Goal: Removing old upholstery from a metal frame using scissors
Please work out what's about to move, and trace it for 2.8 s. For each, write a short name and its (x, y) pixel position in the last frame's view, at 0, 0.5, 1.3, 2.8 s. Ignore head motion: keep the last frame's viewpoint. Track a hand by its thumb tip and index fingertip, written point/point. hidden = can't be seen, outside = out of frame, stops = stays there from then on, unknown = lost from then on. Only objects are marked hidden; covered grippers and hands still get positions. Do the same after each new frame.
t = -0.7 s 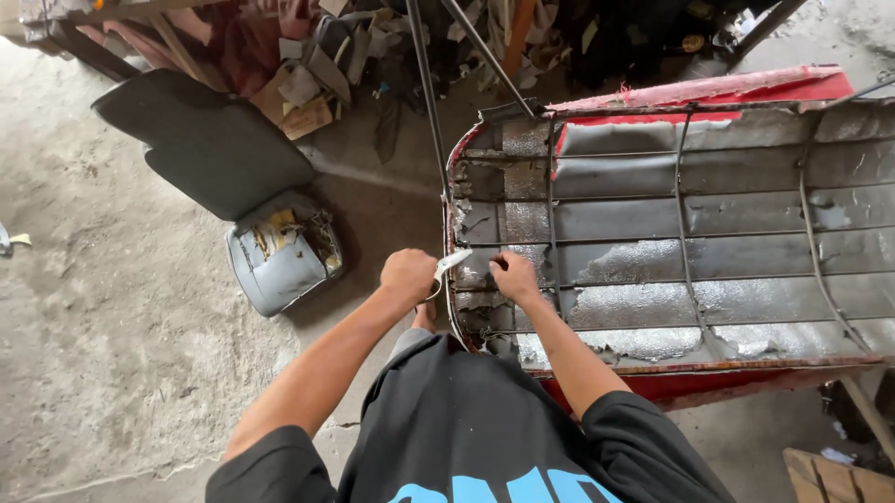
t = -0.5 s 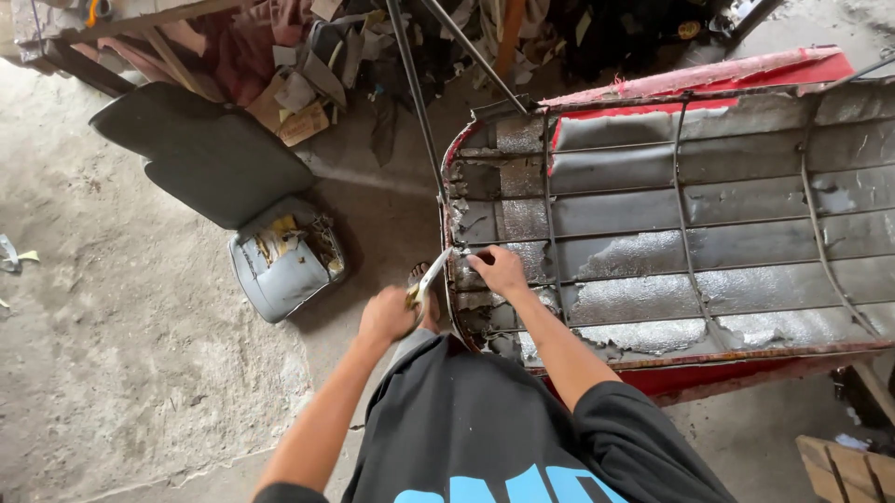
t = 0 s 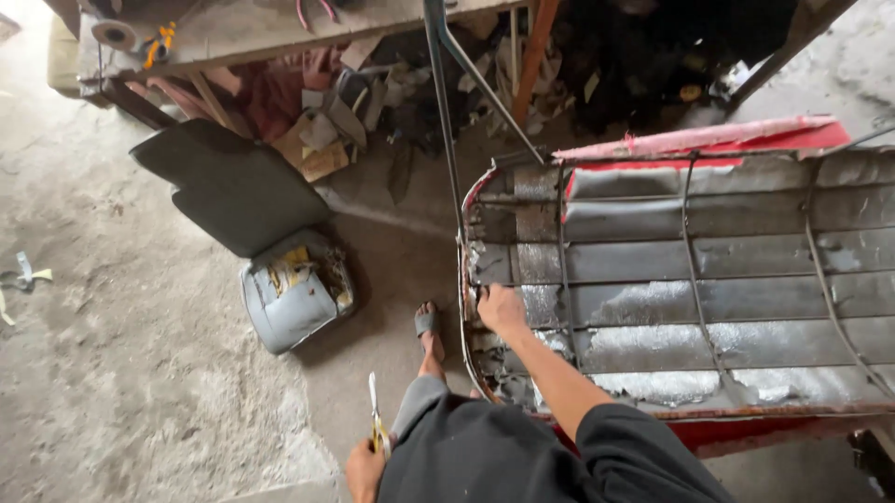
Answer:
yellow-handled metal scissors: (378, 423) (380, 351) (442, 307) (415, 288)
left hand: (395, 432)/(380, 451) (393, 365)/(382, 376) (448, 321)/(441, 336) (423, 311)/(417, 323)
right hand: (484, 290)/(489, 302) (495, 280)/(489, 285) (493, 299)/(489, 308) (494, 360)/(502, 362)

